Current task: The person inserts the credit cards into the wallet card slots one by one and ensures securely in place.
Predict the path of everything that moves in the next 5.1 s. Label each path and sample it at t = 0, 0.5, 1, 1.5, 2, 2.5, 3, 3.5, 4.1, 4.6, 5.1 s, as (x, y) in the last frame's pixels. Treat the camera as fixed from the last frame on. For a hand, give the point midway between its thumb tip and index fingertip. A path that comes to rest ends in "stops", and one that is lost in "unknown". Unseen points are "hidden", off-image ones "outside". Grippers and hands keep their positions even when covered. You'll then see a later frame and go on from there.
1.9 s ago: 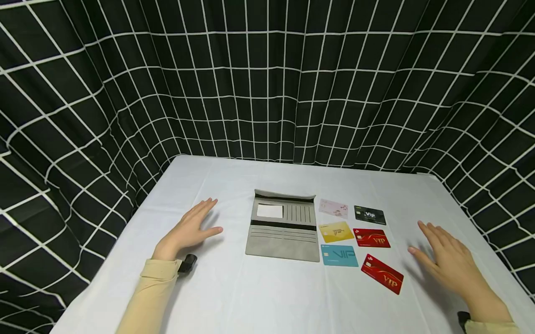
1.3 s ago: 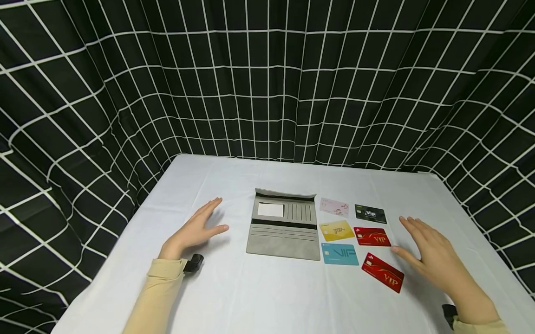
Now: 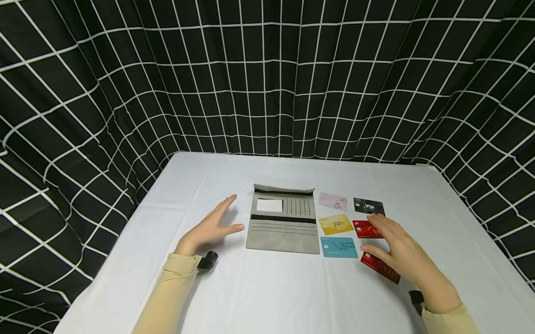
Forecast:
left hand: (244, 210) (251, 215) (256, 220) (258, 223) unknown
right hand: (369, 234) (363, 238) (356, 240) (353, 245) (352, 247) stops

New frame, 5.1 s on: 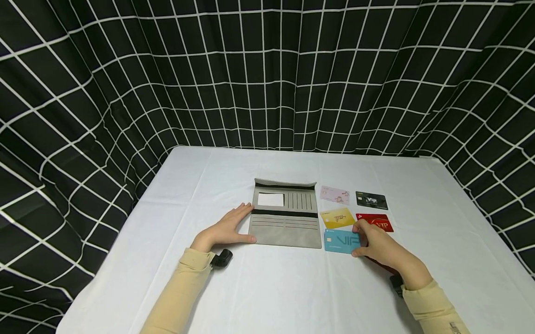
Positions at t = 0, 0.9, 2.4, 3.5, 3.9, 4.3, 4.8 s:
blue VIP card: (342, 241) (340, 241) (300, 215) (267, 215) stops
right hand: (357, 244) (357, 240) (316, 210) (281, 209) (282, 210) stops

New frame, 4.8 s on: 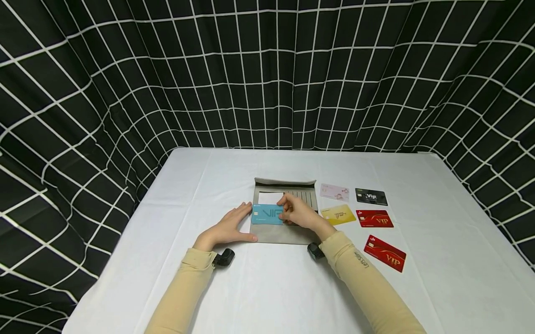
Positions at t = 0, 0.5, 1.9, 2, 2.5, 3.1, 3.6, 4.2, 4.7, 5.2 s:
right hand: (283, 212) (284, 213) (282, 214) (282, 214) (282, 217) (281, 224) stops

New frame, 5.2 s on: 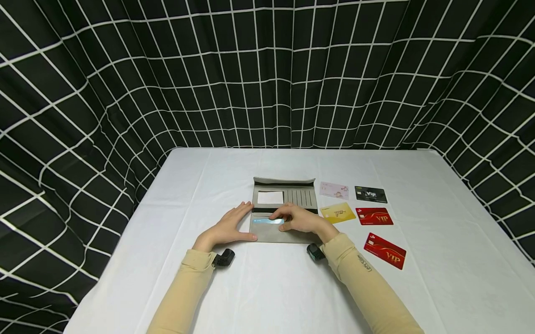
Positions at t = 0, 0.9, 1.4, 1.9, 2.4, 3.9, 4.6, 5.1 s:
right hand: (279, 225) (279, 224) (291, 227) (321, 228) (358, 237) (395, 253) (394, 257) (395, 258)

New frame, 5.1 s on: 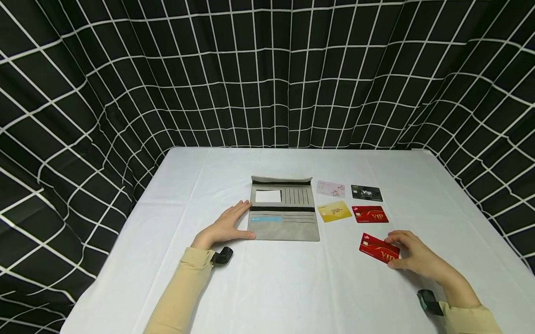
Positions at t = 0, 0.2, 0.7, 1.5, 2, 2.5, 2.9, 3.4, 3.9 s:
red VIP card: (380, 250) (378, 250) (378, 250) (378, 245) (358, 232) (333, 214) (310, 200) (290, 195) (273, 196)
right hand: (390, 255) (390, 255) (391, 254) (387, 245) (369, 230) (346, 212) (323, 198) (301, 193) (286, 197)

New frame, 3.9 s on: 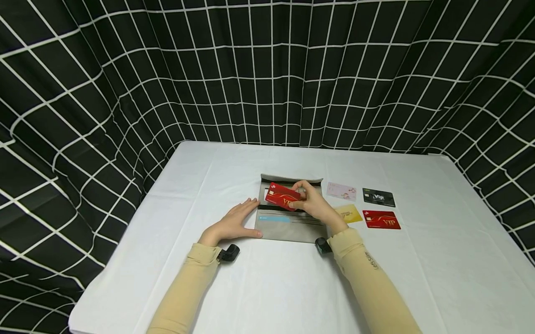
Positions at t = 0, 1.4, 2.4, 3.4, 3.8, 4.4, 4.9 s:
red VIP card: (283, 197) (274, 207) (275, 208) (274, 208) (274, 208) (273, 211) (273, 213)
right hand: (296, 197) (289, 203) (289, 205) (286, 206) (284, 206) (283, 209) (284, 221)

